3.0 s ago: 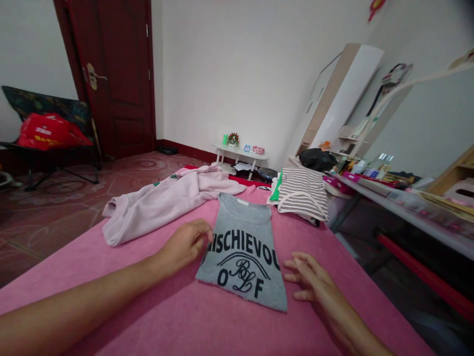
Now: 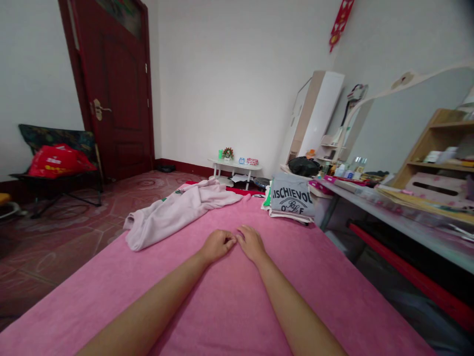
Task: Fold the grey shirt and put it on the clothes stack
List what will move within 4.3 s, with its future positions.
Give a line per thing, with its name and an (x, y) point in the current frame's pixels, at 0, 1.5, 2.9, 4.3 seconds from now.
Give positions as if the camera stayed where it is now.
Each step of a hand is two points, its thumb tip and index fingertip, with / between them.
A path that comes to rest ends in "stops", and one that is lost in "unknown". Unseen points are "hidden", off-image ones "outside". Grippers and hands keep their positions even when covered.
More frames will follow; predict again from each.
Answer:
light pink sweatshirt: (181, 210) (186, 206) (216, 232) (212, 237)
left hand: (235, 240)/(236, 245) (190, 213)/(183, 216) (236, 230)/(234, 217) (245, 217)/(243, 220)
right hand: (239, 235)/(237, 228) (243, 232)/(240, 232) (261, 217)/(265, 221) (243, 214)/(243, 220)

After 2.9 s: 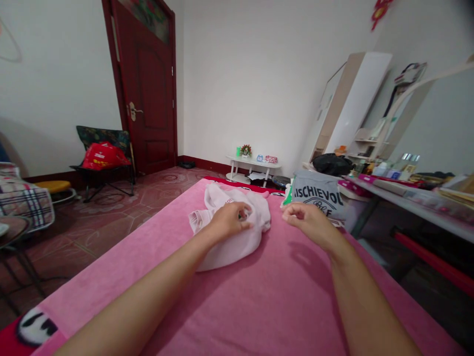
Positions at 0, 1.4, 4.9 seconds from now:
light pink sweatshirt: (233, 227) (228, 231) (254, 233)
left hand: (254, 227)/(252, 213) (265, 213)/(263, 217) (248, 213)/(239, 233)
right hand: (284, 215)/(287, 219) (263, 210)/(263, 217) (267, 228)/(268, 226)

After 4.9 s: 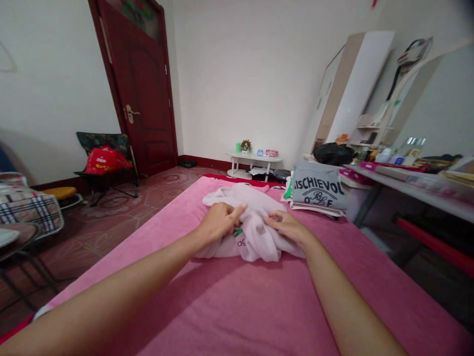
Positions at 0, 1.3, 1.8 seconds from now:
light pink sweatshirt: (252, 225) (262, 240) (267, 240)
left hand: (244, 206)/(237, 226) (229, 212)/(225, 218) (233, 241)/(231, 222)
right hand: (266, 220)/(267, 219) (282, 227)/(294, 210) (301, 208)/(292, 195)

